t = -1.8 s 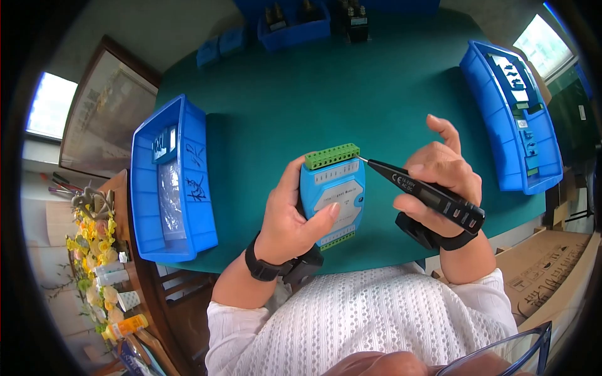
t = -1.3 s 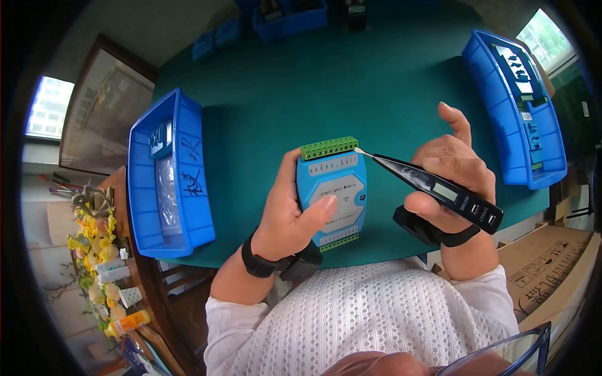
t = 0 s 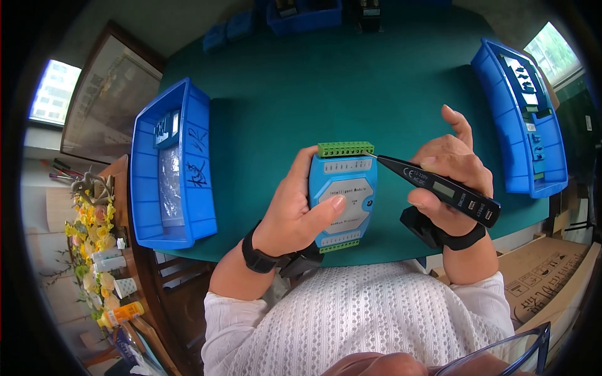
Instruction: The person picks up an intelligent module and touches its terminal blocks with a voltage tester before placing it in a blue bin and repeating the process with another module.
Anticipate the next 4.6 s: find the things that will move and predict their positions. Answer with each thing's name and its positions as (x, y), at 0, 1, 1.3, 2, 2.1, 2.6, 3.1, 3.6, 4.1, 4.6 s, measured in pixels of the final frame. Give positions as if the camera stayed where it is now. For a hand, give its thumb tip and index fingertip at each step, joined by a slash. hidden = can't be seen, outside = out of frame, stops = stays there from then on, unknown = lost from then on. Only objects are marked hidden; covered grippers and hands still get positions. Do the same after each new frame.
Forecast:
blue intelligent module with green terminals: (343, 197) (344, 195) (343, 196) (346, 196) (344, 197) (347, 203) (344, 201) (345, 202) (347, 207) (349, 211)
black voltage tester pen: (440, 188) (439, 191) (433, 189) (439, 189) (451, 187) (446, 183) (433, 190) (424, 212) (444, 199) (458, 147)
left hand: (343, 197)/(334, 151) (342, 195)/(337, 149) (344, 198)/(338, 149) (348, 202)/(337, 152) (345, 198)/(338, 150) (352, 202)/(343, 151) (344, 197)/(336, 150) (346, 203)/(336, 149) (345, 207)/(328, 140) (347, 208)/(330, 140)
right hand: (391, 206)/(423, 174) (401, 191)/(421, 182) (394, 193)/(415, 177) (392, 215)/(434, 180) (424, 211)/(449, 176) (411, 205)/(431, 173) (396, 200)/(415, 180) (392, 202)/(402, 197) (409, 209)/(424, 186) (473, 144)/(446, 126)

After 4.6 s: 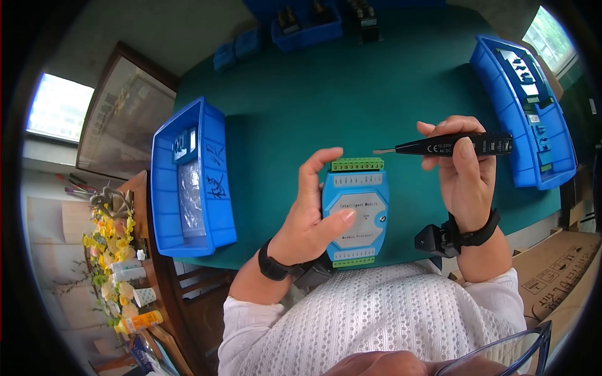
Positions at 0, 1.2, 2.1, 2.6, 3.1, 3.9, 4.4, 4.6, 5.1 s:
blue intelligent module with green terminals: (356, 212) (351, 201) (348, 209) (348, 208) (344, 203) (347, 203) (350, 207) stops
black voltage tester pen: (451, 145) (422, 209) (429, 185) (420, 191) (412, 198) (408, 215) (428, 198) (422, 197) (415, 201)
right hand: (464, 140)/(439, 127) (379, 220)/(405, 189) (407, 214)/(419, 162) (397, 222)/(404, 173) (379, 212)/(391, 180) (366, 225)/(390, 189) (392, 233)/(418, 177) (384, 232)/(411, 179) (378, 231)/(402, 181)

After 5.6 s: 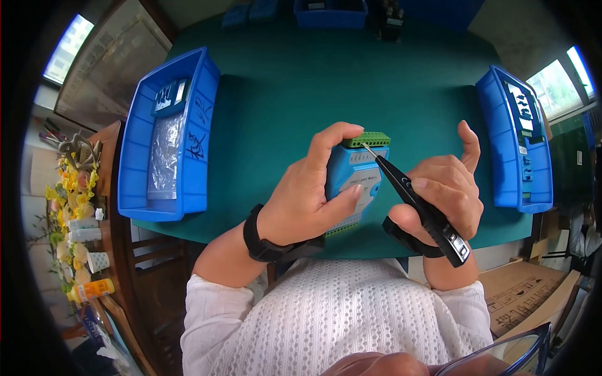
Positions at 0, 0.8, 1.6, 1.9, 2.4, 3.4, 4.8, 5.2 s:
blue intelligent module with green terminals: (357, 182) (355, 189) (353, 195) (353, 195) (354, 191) (346, 169) (314, 115) (307, 116)
black voltage tester pen: (423, 209) (432, 193) (422, 202) (437, 191) (431, 185) (470, 151) (419, 208) (423, 204)
left hand: (359, 191)/(353, 130) (360, 190)/(356, 128) (357, 195)/(359, 136) (356, 194)/(358, 134) (357, 194)/(360, 135) (347, 164)/(337, 120) (256, 106)/(333, 108) (242, 114)/(327, 112)
right hand: (381, 219)/(420, 183) (387, 201)/(421, 174) (388, 194)/(392, 176) (405, 207)/(407, 175) (391, 200)/(401, 167) (494, 158)/(463, 129) (417, 240)/(408, 191) (411, 232)/(409, 186)

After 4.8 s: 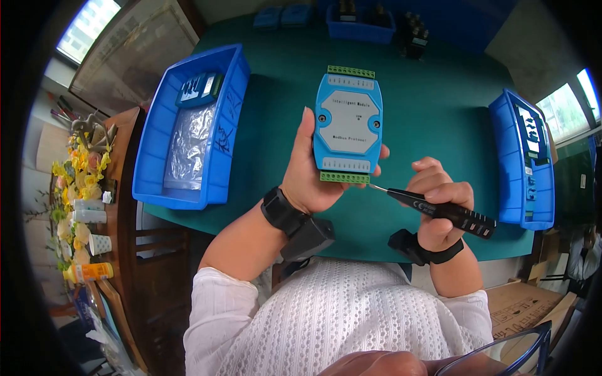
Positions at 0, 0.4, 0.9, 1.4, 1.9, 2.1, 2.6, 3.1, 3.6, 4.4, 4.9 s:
blue intelligent module with green terminals: (349, 122) (343, 123) (349, 127) (355, 128) (361, 135) (361, 135) (360, 132) (363, 135) (356, 130) (322, 125) (328, 121)
black voltage tester pen: (440, 211) (444, 207) (437, 207) (433, 198) (428, 206) (428, 207) (432, 206) (419, 221) (440, 207) (424, 219) (421, 216)
left hand: (297, 107)/(366, 118) (283, 113)/(360, 120) (292, 112)/(361, 118) (306, 111)/(364, 120) (318, 110)/(370, 131) (320, 110)/(370, 130) (315, 108)/(368, 123) (323, 109)/(369, 125) (308, 107)/(369, 126) (256, 132)/(330, 105) (268, 119)/(340, 109)
right hand: (439, 237)/(431, 196) (433, 230)/(432, 192) (419, 231)/(422, 191) (410, 214)/(412, 186) (395, 216)/(405, 197) (396, 216)/(407, 200) (402, 217)/(411, 197) (394, 224)/(395, 210) (417, 227)/(422, 200) (384, 238)/(415, 199) (381, 227)/(410, 198)

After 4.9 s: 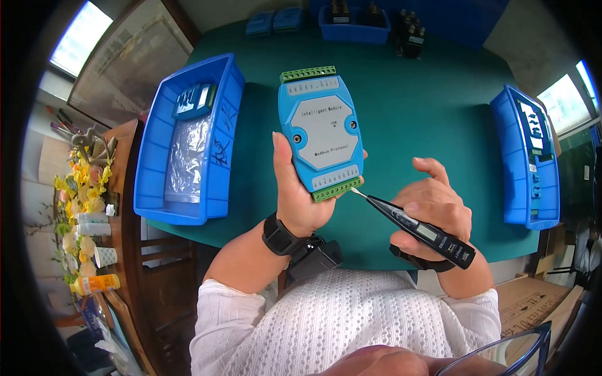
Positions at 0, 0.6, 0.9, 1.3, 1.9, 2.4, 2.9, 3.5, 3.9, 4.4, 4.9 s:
blue intelligent module with green terminals: (323, 133) (341, 135) (348, 137) (352, 140) (354, 141) (355, 141) (357, 144) (357, 145) (359, 146) (359, 146) (366, 150)
black voltage tester pen: (420, 231) (421, 218) (422, 220) (446, 215) (424, 222) (418, 228) (427, 224) (418, 240) (423, 231) (422, 226) (418, 228)
left hand: (260, 134)/(335, 118) (289, 125)/(350, 122) (301, 123)/(359, 129) (301, 122)/(364, 131) (303, 122)/(362, 129) (307, 123)/(363, 132) (307, 123)/(367, 132) (309, 127)/(366, 132) (313, 127)/(369, 135) (315, 126)/(369, 135) (326, 128)/(375, 139)
right hand: (380, 242)/(409, 212) (391, 221)/(402, 208) (393, 221)/(400, 207) (418, 240)/(419, 201) (390, 237)/(396, 207) (383, 230)/(391, 217) (391, 243)/(397, 214) (375, 238)/(399, 219) (380, 232)/(400, 217) (383, 232)/(397, 215) (389, 230)/(391, 219)

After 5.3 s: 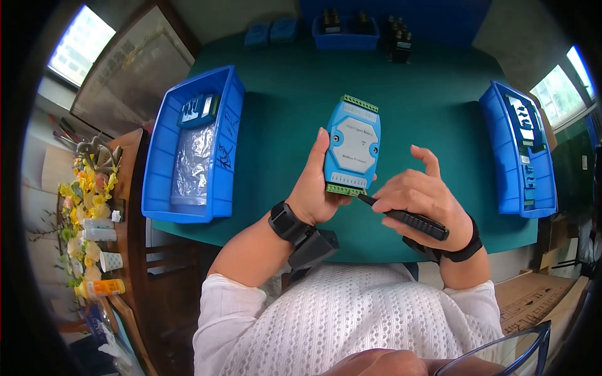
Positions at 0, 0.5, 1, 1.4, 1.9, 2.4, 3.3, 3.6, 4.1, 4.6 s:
black voltage tester pen: (404, 216) (408, 211) (407, 204) (406, 204) (414, 210) (407, 209) (409, 215) (405, 212) stops
right hand: (382, 218)/(381, 211) (383, 217)/(381, 205) (372, 216)/(385, 196) (368, 218)/(387, 196) (374, 223)/(396, 199) (369, 222)/(389, 201) (373, 221)/(389, 204) (369, 219)/(385, 201) (365, 222)/(389, 204) (364, 223)/(387, 204)

